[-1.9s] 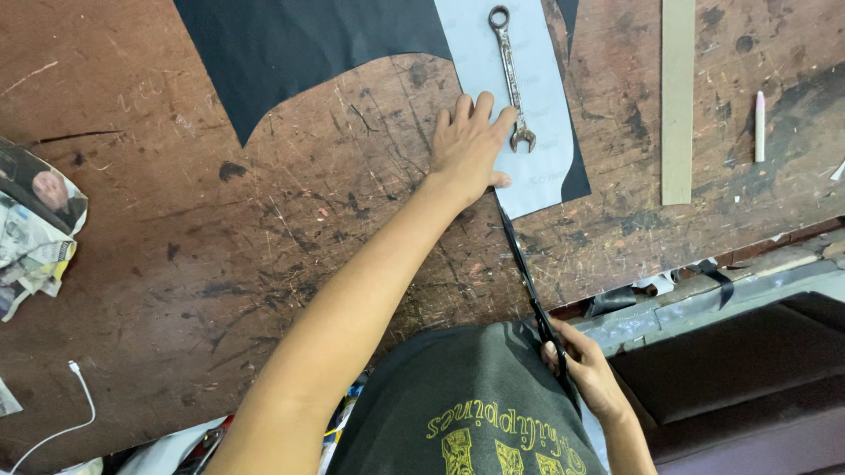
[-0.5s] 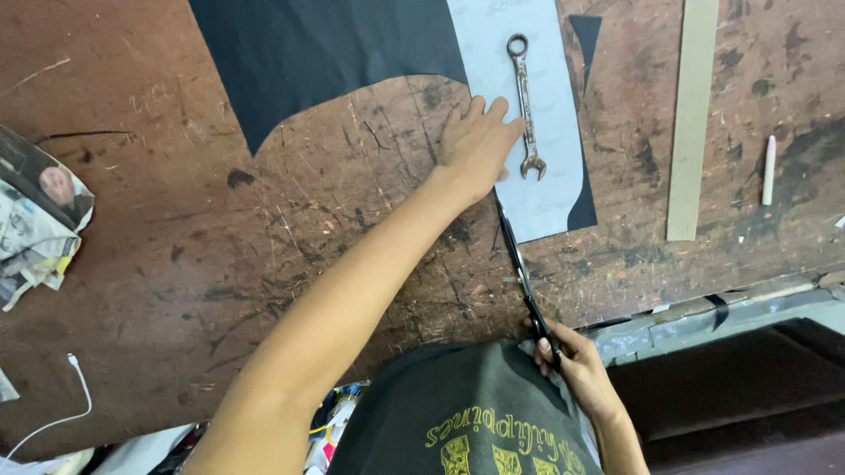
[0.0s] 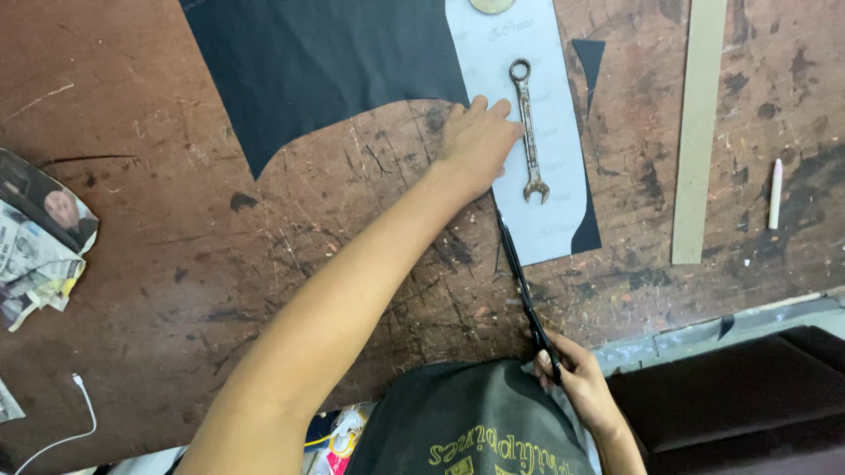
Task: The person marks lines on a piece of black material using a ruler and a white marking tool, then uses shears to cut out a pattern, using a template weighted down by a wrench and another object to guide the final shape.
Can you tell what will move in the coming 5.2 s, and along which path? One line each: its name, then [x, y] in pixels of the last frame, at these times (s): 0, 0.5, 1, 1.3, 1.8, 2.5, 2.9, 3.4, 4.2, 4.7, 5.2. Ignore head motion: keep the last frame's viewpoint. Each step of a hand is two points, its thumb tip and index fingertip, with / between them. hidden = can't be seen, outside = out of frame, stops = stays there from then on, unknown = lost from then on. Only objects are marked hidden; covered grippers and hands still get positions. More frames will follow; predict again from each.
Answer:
black-handled shears: [526, 296] [523, 279] [529, 295] [522, 287] [520, 287] [516, 267] [514, 264] [509, 238] [506, 249] [503, 242] [497, 224]
left hand: [495, 167]/[515, 140] [498, 169]/[517, 140] [493, 134]/[507, 90] [496, 153]/[507, 80] [495, 166]/[500, 85] [495, 166]/[499, 87] [485, 135]/[494, 85] [483, 119]/[490, 82] [482, 133]/[490, 80] [481, 133]/[487, 83] [469, 110]/[477, 78]
right hand: [537, 350]/[528, 330] [532, 333]/[524, 314] [552, 354]/[535, 341] [536, 342]/[523, 326] [546, 339]/[518, 332] [527, 317]/[516, 302] [524, 312]/[514, 297] [518, 296]/[508, 284] [519, 303]/[507, 293] [513, 292]/[505, 280] [508, 280]/[499, 270]

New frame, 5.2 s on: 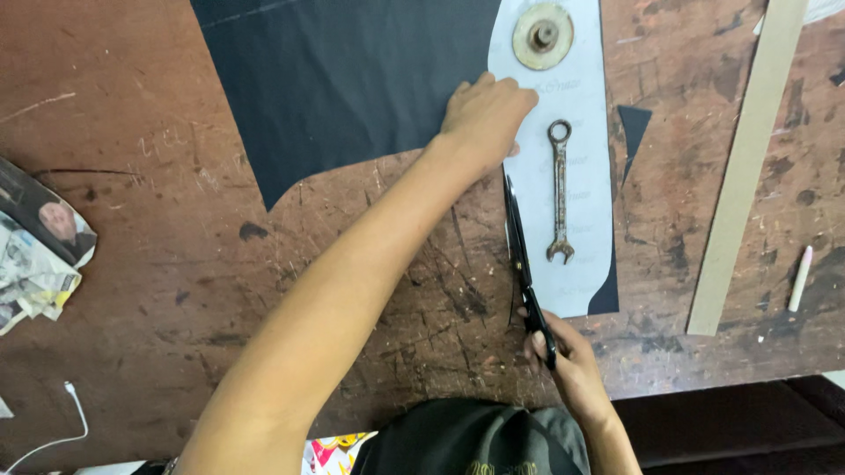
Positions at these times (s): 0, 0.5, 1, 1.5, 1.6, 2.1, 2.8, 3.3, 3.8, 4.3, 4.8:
black-handled shears: [524, 272] [518, 262] [519, 257] [514, 237] [511, 235] [506, 217] [498, 166] [494, 155] [481, 149] [470, 129] [464, 105]
left hand: [510, 151]/[524, 117] [507, 152]/[520, 116] [499, 120]/[500, 88] [483, 109]/[484, 79] [474, 106]/[475, 76] [458, 108]/[456, 57] [449, 89]/[453, 50] [452, 84]/[454, 51] outside outside outside
right hand: [533, 338]/[520, 318] [527, 325]/[516, 306] [527, 322]/[518, 303] [523, 297]/[511, 280] [522, 297]/[511, 279] [515, 273]/[505, 257] [502, 224]/[494, 214] [496, 215]/[490, 206] [473, 204]/[468, 195] [457, 178]/[453, 171] [447, 148]/[443, 145]

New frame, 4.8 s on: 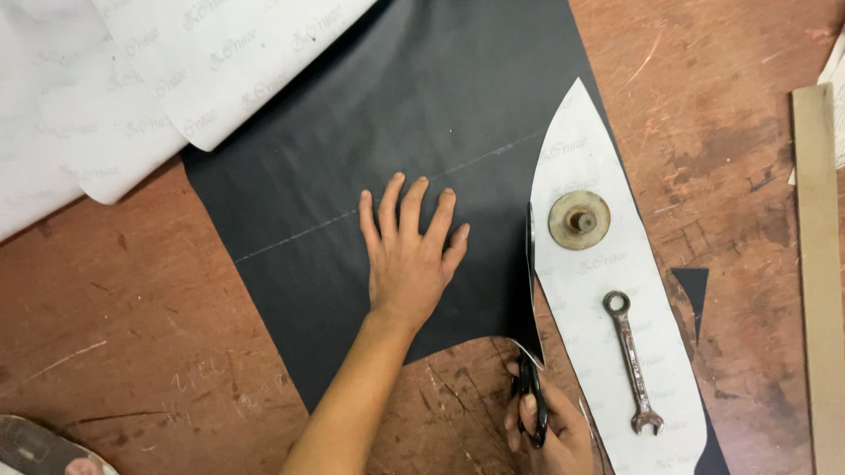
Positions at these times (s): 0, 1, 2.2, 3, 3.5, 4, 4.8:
black-handled shears: [527, 330] [511, 254] [504, 171] [519, 115] [490, 222] [620, 392] outside
large black material sheet: [396, 191] [396, 191] [396, 191] [396, 191] [396, 191] [312, 219] outside
left hand: [468, 226]/[449, 192] [461, 215]/[442, 178] [454, 201]/[430, 160] [454, 196]/[430, 146] [469, 214]/[458, 139] [312, 166]/[299, 161] outside
right hand: [523, 386]/[511, 368] [501, 314]/[483, 306] [486, 230]/[461, 220] [501, 179]/[468, 171] [487, 280]/[479, 272] [624, 454]/[628, 444] outside

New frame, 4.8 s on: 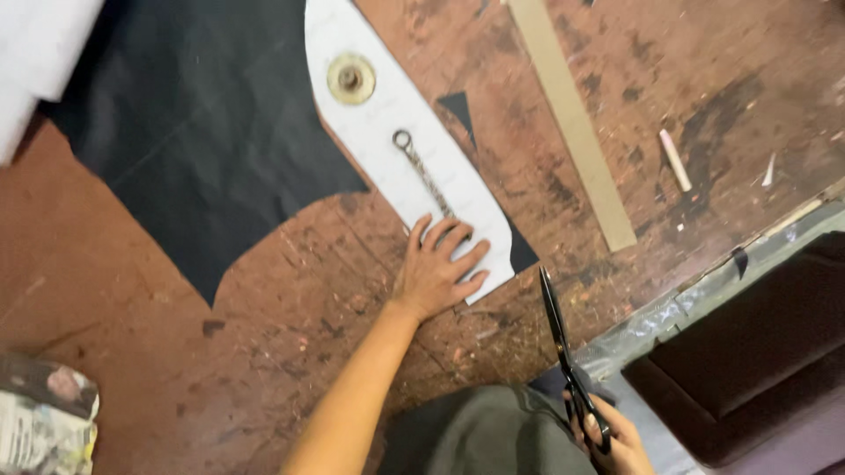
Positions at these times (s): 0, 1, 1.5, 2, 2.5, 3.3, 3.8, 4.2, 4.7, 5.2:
black-handled shears: [562, 354] [551, 357] [549, 357] [527, 356] [511, 343] [531, 326] [545, 322] [547, 318] [550, 308] [551, 296]
left hand: [484, 274]/[486, 245] [494, 284]/[495, 251] [494, 283]/[495, 250] [492, 279]/[494, 248] [491, 281]/[492, 248] [494, 284]/[496, 251] [492, 286]/[497, 255] stops
right hand: [585, 418]/[568, 398] [573, 419]/[559, 398] [568, 415]/[554, 397] [529, 407]/[521, 386] [503, 393]/[498, 373] [538, 386]/[528, 368] [559, 381]/[549, 362] [566, 376]/[554, 360] [571, 367]/[559, 349] [568, 353]/[559, 336]

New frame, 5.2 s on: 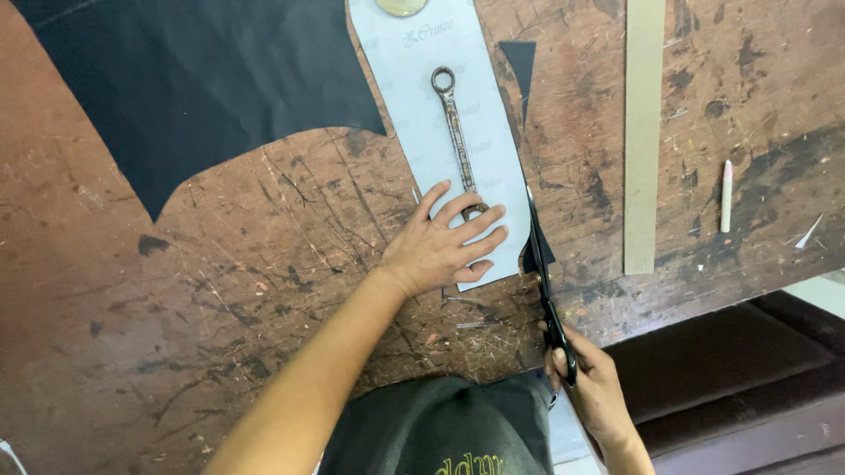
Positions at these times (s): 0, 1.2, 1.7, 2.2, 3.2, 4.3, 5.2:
black-handled shears: [544, 284] [558, 252] [562, 273] [517, 139] [566, 177] [595, 86] [595, 86]
white pattern template: [449, 137] [449, 137] [449, 137] [449, 137] [449, 137] [410, 79] [205, 370]
metal wrench: [458, 140] [458, 140] [458, 140] [458, 140] [458, 140] [427, 135] [191, 387]
round metal disc weight: [401, 4] [401, 4] [401, 4] [401, 4] [401, 4] outside [236, 378]
cut black pattern piece: [558, 235] [558, 235] [558, 235] [558, 235] [558, 235] outside [285, 350]
long black triangular scrap: [519, 59] [519, 59] [519, 59] [506, 16] [589, 18] stops
left hand: [490, 266]/[503, 234] [488, 264]/[502, 233] [460, 221]/[470, 192] outside outside [424, 242]/[418, 234] [121, 380]/[94, 368]
right hand: [552, 351]/[541, 327] [558, 319]/[546, 299] [575, 342]/[571, 321] [553, 182]/[530, 175] [606, 216]/[584, 213] [514, 177]/[512, 148] [330, 342]/[340, 310]

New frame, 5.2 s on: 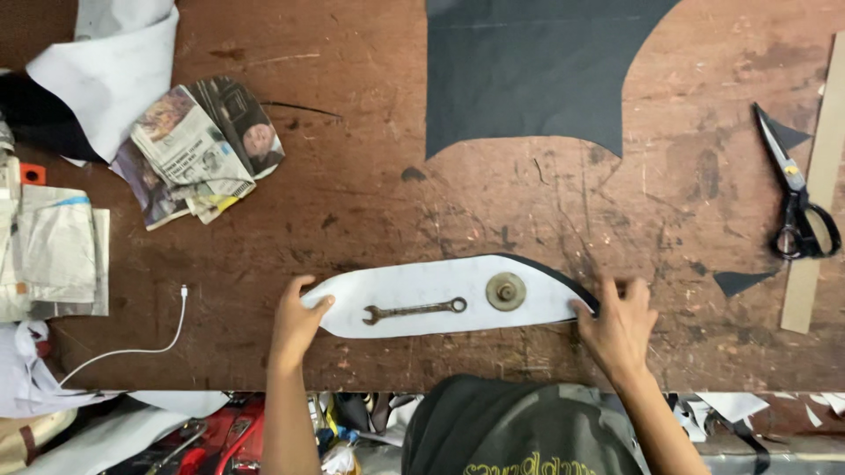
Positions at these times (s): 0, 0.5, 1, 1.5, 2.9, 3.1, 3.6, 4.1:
white pattern template: [442, 294] [437, 288] [440, 288] [439, 291] [452, 283] [452, 283] [448, 276] [444, 288]
metal wrench: [415, 310] [415, 301] [415, 301] [411, 306] [428, 295] [428, 295] [428, 295] [418, 302]
cut black pattern piece: [561, 278] [561, 279] [556, 277] [551, 276] [594, 308] [594, 308] [575, 271] [552, 267]
left hand: [330, 295]/[311, 277] [323, 299]/[297, 286] [314, 298]/[294, 287] [314, 302]/[290, 284] [397, 277]/[395, 258] [490, 306]/[498, 292] [456, 283]/[446, 255] [344, 289]/[330, 279]
right hand: [569, 302]/[592, 272] [571, 307]/[585, 305] [580, 302]/[589, 296] [583, 305]/[592, 299] [628, 318]/[636, 314] [617, 320]/[628, 316] [587, 299]/[601, 287] [580, 297]/[591, 294]

